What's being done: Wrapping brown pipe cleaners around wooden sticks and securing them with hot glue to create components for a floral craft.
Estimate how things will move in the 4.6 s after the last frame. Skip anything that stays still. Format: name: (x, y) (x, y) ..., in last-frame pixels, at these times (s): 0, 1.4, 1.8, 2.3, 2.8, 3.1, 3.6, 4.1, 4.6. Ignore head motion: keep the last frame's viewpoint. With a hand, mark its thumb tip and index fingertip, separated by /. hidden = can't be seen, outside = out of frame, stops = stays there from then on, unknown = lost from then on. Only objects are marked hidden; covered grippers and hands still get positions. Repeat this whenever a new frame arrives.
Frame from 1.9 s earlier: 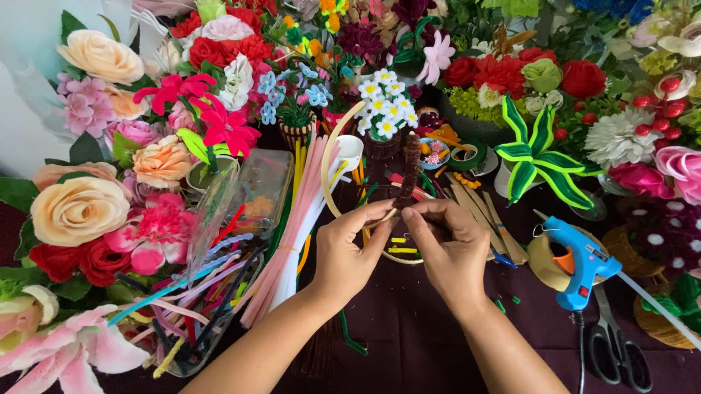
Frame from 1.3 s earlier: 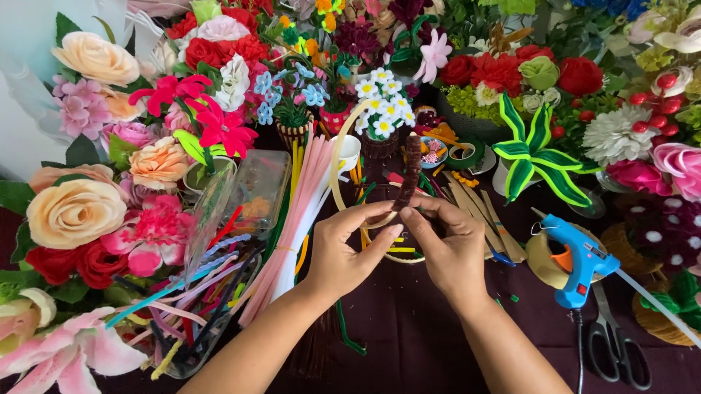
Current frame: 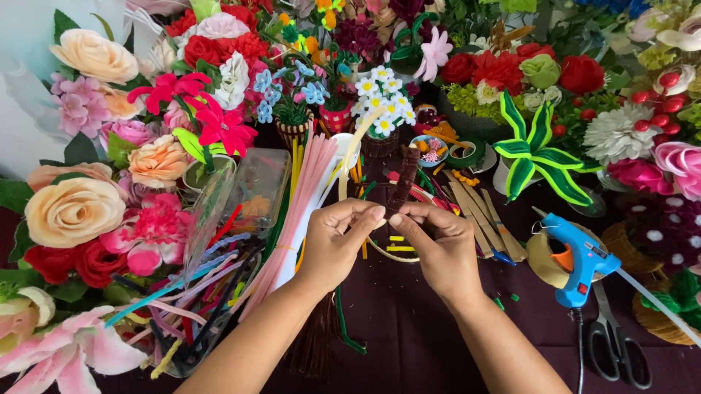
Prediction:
cream headband partly wrapped in brown pipe cleaner: (395, 205) (391, 206) (392, 205) (391, 207) (396, 212) (397, 215) (399, 212) (404, 203) (374, 184)
left hand: (384, 210)/(393, 212) (381, 209)/(389, 214) (384, 207)/(391, 220) (382, 207)/(388, 222) (388, 210)/(390, 230) (388, 213)/(386, 234) (386, 207)/(394, 207) (398, 223)/(392, 192) (365, 201)/(368, 180)
right hand: (385, 219)/(393, 212) (384, 219)/(390, 215) (379, 215)/(383, 212) (394, 220)/(394, 214) (392, 217)/(390, 215) (395, 228)/(392, 219) (400, 222)/(394, 211) (408, 216)/(407, 199) (380, 232)/(394, 200)

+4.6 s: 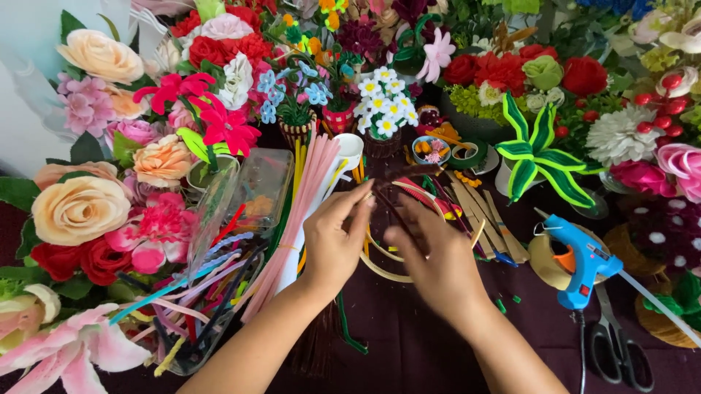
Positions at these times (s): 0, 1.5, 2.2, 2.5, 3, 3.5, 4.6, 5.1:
cream headband partly wrapped in brown pipe cleaner: (378, 184) (330, 154) (354, 171) (361, 175) (371, 178) (390, 227) (369, 212) (365, 227)
left hand: (369, 201)/(372, 180) (327, 178)/(325, 154) (345, 186)/(349, 166) (355, 189)/(360, 172) (363, 195)/(369, 179) (375, 235)/(389, 220) (352, 190)/(348, 176) (348, 190)/(348, 194)
right hand: (384, 232)/(398, 200) (425, 181)/(406, 175) (361, 186)/(357, 173) (367, 184)/(365, 174) (375, 183)/(373, 185) (397, 208)/(395, 231) (377, 192)/(373, 200) (367, 211)/(361, 211)

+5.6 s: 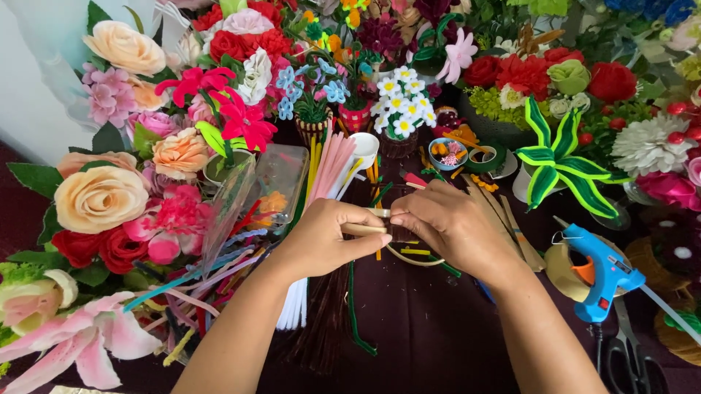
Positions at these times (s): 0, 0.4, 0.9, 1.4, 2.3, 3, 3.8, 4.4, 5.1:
cream headband partly wrapped in brown pipe cleaner: (391, 231) (390, 228) (385, 195) stops
left hand: (384, 239)/(390, 239) (385, 232)/(389, 242) (375, 202)/(378, 201) (381, 202)/(387, 200) (374, 197)/(386, 206) (382, 198)/(395, 213) (382, 193)/(389, 222) (371, 193)/(385, 207) (375, 192)/(387, 191)
right hand: (393, 212)/(393, 215) (393, 218)/(397, 222) (390, 212)/(383, 207) (388, 203)/(394, 191) (376, 207)/(381, 201) (385, 205)/(387, 200) (378, 206)/(380, 203) (382, 200)/(386, 195) (384, 205)/(380, 205)

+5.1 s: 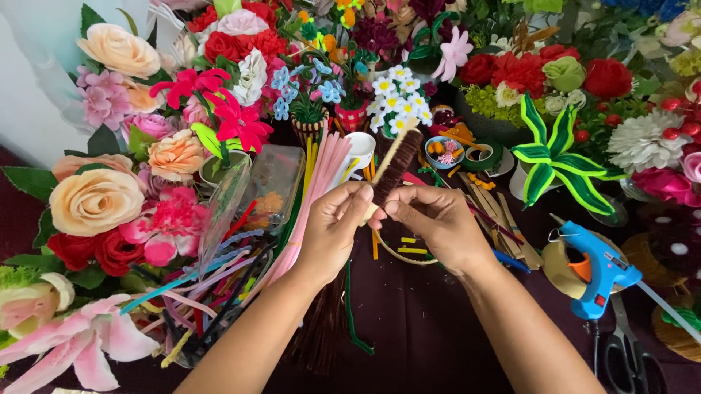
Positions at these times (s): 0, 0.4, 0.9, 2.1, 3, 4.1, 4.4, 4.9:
cream headband partly wrapped in brown pipe cleaner: (380, 194) (397, 227) (393, 264) (379, 183) (395, 270) (390, 203) (401, 259) (402, 249)
left hand: (370, 192)/(382, 190) (386, 239)/(402, 224) (384, 261)/(398, 259) (372, 198)/(373, 208) (382, 271)/(382, 284) (378, 206)/(385, 228) (390, 254)/(383, 281) (384, 252)/(390, 267)
right hand: (379, 205)/(375, 205) (406, 233)/(401, 246) (397, 249)/(391, 261) (388, 197)/(384, 195) (393, 239)/(385, 243) (397, 219)/(390, 219) (402, 238)/(394, 244) (406, 231)/(396, 232)

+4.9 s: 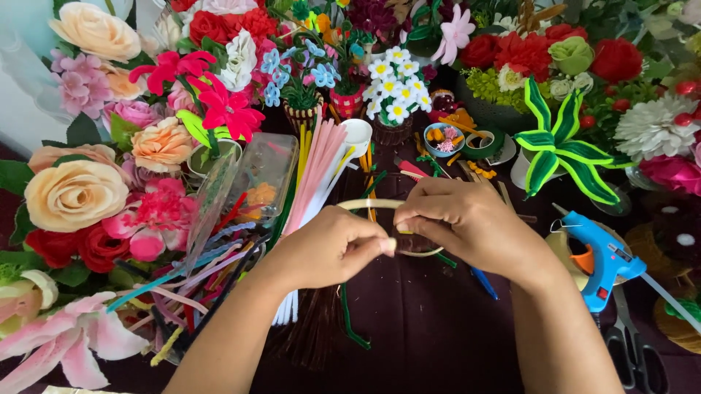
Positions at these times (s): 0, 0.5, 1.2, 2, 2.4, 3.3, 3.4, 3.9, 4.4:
cream headband partly wrapped in brown pipe cleaner: (400, 243) (379, 176) (403, 268) (382, 189) (377, 182) (404, 265) (405, 264) (384, 191) (379, 185)
left hand: (381, 247)/(388, 262) (366, 180)/(369, 204) (394, 262)/(390, 289) (367, 196)/(361, 217) (362, 189)/(373, 214) (383, 263)/(361, 294) (382, 265)/(365, 295) (369, 200)/(362, 223) (362, 193)/(375, 223)
right hand: (404, 224)/(394, 226) (386, 192)/(380, 190) (399, 252)/(393, 257) (388, 205)/(385, 198) (388, 204)/(379, 196) (406, 241)/(396, 242) (405, 244)/(397, 245) (397, 208)/(394, 202) (389, 205)/(380, 204)

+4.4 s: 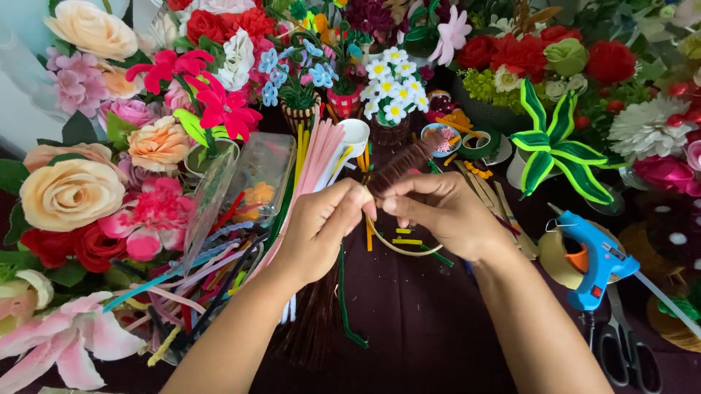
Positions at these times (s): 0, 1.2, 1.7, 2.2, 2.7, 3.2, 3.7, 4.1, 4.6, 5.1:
cream headband partly wrapped in brown pipe cleaner: (377, 185) (399, 249) (373, 177) (395, 245) (400, 261) (370, 181) (382, 194) (402, 268) (395, 267) (377, 199)
left hand: (360, 193)/(373, 222) (379, 249)/(384, 274) (356, 187)/(363, 215) (382, 244)/(379, 281) (384, 264)/(382, 292) (356, 187)/(359, 206) (368, 202)/(370, 229) (388, 270)/(385, 290) (375, 268)/(383, 283) (364, 206)/(370, 224)
right hand: (387, 204)/(378, 204) (400, 235)/(396, 234) (382, 194)/(375, 195) (394, 241)/(389, 246) (396, 237)/(391, 240) (374, 196)/(374, 194) (386, 212)/(375, 202) (398, 252)/(399, 260) (390, 244)/(382, 247) (384, 202)/(383, 198)

